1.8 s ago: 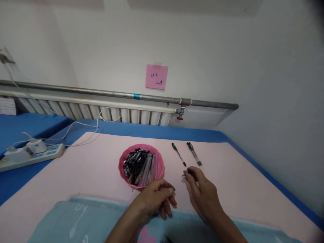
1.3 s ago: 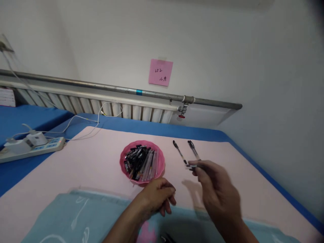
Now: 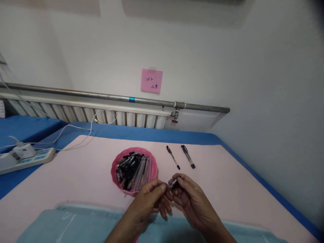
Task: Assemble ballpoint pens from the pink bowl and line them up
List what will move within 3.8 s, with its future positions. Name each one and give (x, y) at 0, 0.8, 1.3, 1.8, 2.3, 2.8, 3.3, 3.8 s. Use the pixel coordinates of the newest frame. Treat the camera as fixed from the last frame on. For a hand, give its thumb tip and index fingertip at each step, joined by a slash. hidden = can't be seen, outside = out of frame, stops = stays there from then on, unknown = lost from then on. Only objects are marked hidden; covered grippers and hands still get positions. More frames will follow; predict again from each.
clear and black pen cap: (173, 184) (166, 191) (160, 199) (166, 210) (172, 217) (177, 220) (176, 222) (176, 225)
left hand: (166, 183)/(169, 192) (167, 194)/(166, 188) (162, 200)/(161, 191) (166, 207)/(165, 199) (172, 216)/(172, 206) (177, 223)/(175, 215) (179, 222)/(172, 213) (178, 226)/(174, 218)
right hand: (176, 176)/(175, 177) (186, 240)/outside outside unknown

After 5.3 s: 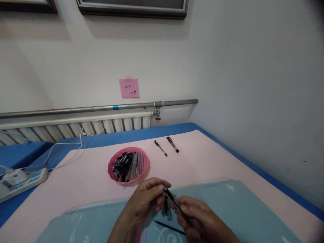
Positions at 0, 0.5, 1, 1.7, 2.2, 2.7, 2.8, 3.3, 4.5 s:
clear ballpoint pen body: (179, 209) (176, 203) (176, 204) (175, 204) (174, 201) (175, 203) (174, 202) (177, 197) (174, 194)
black rubber pen grip: (170, 194) (167, 190) (168, 191) (166, 190) (166, 189) (165, 189) (163, 186) (168, 189) (179, 153)
left hand: (165, 185)/(170, 187) (161, 177)/(165, 183) (163, 181)/(166, 180) (159, 175)/(163, 180) (159, 175)/(164, 177) (161, 177)/(165, 178) (158, 175)/(160, 177) (165, 180)/(166, 184) (159, 175)/(160, 175)
right hand: (178, 203)/(173, 206) (173, 198)/(172, 201) (175, 199)/(171, 201) (172, 199)/(171, 203) (172, 198)/(171, 203) (171, 199)/(170, 206) (171, 200)/(169, 206) (169, 191)/(172, 197) (173, 196)/(164, 192)

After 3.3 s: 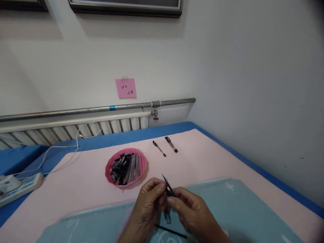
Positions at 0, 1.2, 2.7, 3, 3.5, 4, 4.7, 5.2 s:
clear and black pen cap: (167, 214) (167, 214) (167, 214) (167, 214) (167, 214) (167, 214) (167, 214) (166, 198)
clear ballpoint pen body: (176, 200) (173, 196) (174, 196) (174, 195) (176, 199) (176, 199) (176, 201) (196, 206)
black rubber pen grip: (168, 191) (178, 153) stops
left hand: (164, 182)/(165, 186) (158, 176)/(158, 177) (162, 178)/(163, 179) (159, 176)/(164, 175) (164, 179)/(164, 185) (166, 183)/(166, 185) (167, 182)/(165, 191) (174, 199)/(167, 202)
right hand: (168, 194)/(171, 199) (172, 198)/(163, 195) (171, 194)/(171, 204) (173, 194)/(171, 203) (174, 196)/(173, 205) (175, 197)/(173, 206) (174, 201)/(171, 209) (198, 206)/(193, 212)

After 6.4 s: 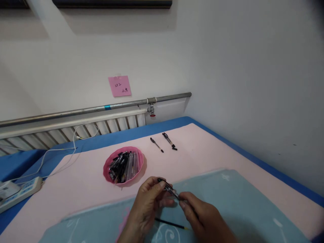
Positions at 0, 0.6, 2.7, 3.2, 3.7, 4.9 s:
clear and black pen cap: (168, 187) (160, 190) (155, 192) (146, 187) (160, 191) (161, 181)
clear ballpoint pen body: (181, 200) (171, 202) hidden hidden (176, 206) (178, 199)
left hand: (165, 180)/(164, 182) (153, 171)/(159, 187) (146, 173)/(156, 190) (141, 167)/(148, 182) (151, 171)/(157, 186) (159, 175)/(163, 176)
right hand: (181, 201)/(176, 204) (171, 202)/(167, 207) unknown

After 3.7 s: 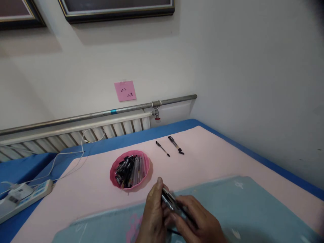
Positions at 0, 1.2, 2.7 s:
clear and black pen cap: (168, 198) (169, 188) (161, 196)
clear ballpoint pen body: (186, 216) (187, 207) (174, 208)
left hand: (159, 177)/(165, 192) (167, 182)/(171, 182) (152, 177)/(162, 194)
right hand: (177, 214)/(173, 206) (191, 210)/(182, 206) (175, 209)/(171, 215)

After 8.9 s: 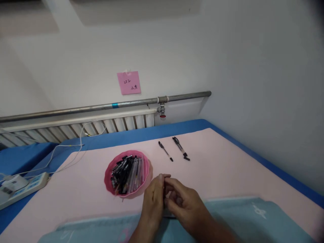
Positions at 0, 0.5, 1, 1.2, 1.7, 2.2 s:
clear and black pen cap: (165, 192) (191, 161) (182, 170) (187, 165) (181, 169) (172, 178)
clear ballpoint pen body: (164, 173) (159, 161) stops
left hand: (163, 174)/(172, 180) (165, 185)/(169, 187) (167, 190)/(170, 193) (166, 191)/(171, 194) (167, 190)/(170, 195) (169, 184)/(169, 175)
right hand: (167, 201)/(157, 183) (191, 163)/(191, 156) (183, 169)/(181, 167) (188, 168)/(186, 159) (179, 172)/(179, 168) (173, 172)/(173, 176)

